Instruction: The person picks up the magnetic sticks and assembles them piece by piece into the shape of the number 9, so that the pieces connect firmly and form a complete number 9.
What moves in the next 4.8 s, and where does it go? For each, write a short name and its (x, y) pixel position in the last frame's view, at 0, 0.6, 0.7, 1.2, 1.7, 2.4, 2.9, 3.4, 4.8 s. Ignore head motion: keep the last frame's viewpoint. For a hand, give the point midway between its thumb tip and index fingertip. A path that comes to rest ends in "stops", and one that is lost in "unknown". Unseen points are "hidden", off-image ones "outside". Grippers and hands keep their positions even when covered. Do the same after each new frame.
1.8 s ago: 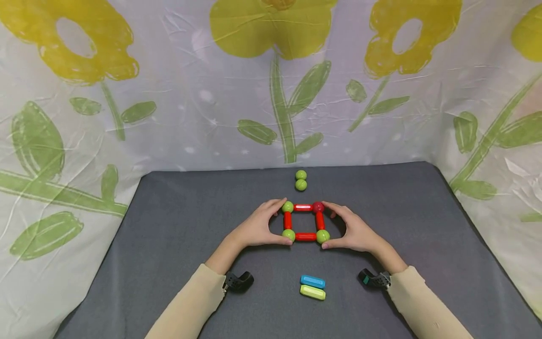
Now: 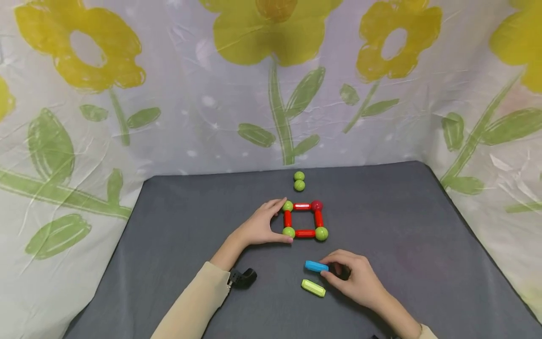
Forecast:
blue magnetic stick: (317, 267) (335, 245) (332, 246) (326, 247) stops
green magnetic ball: (299, 186) (299, 186) (299, 186) (299, 186) (299, 186) (299, 186) (299, 186) (300, 184) (337, 267)
right hand: (313, 266) (329, 248) (326, 250) (320, 254) (321, 254) (317, 210) (297, 183) (295, 183) (329, 268)

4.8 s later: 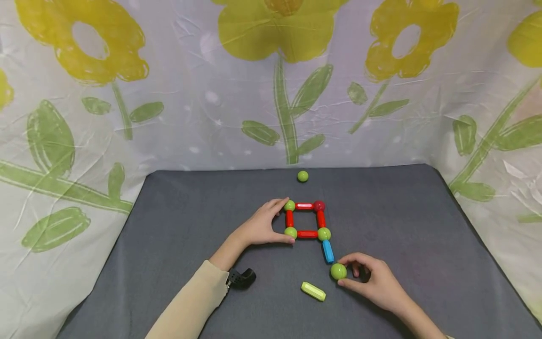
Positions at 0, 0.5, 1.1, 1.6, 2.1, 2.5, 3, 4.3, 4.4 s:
yellow-green magnetic stick: (313, 291) (313, 291) (313, 291) (313, 291) (313, 291) (313, 291) (313, 291) (310, 270) (309, 270)
left hand: (286, 217) (285, 217) (285, 217) (286, 217) (286, 217) (285, 217) (287, 218) (304, 271) (304, 271)
right hand: (330, 272) (328, 269) (322, 270) (323, 267) (323, 218) (313, 217) stops

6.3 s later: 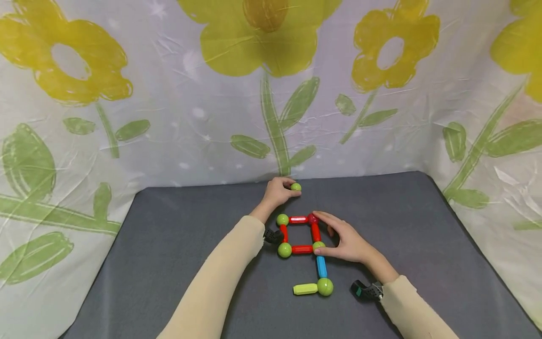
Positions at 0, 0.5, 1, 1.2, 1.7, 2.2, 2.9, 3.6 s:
green magnetic ball: (296, 188) (291, 207) (281, 279) (281, 287) stops
left hand: (292, 186) (289, 206) (278, 278) (280, 285) stops
right hand: (307, 229) (308, 229) (307, 230) (309, 228) (306, 275) (301, 290) stops

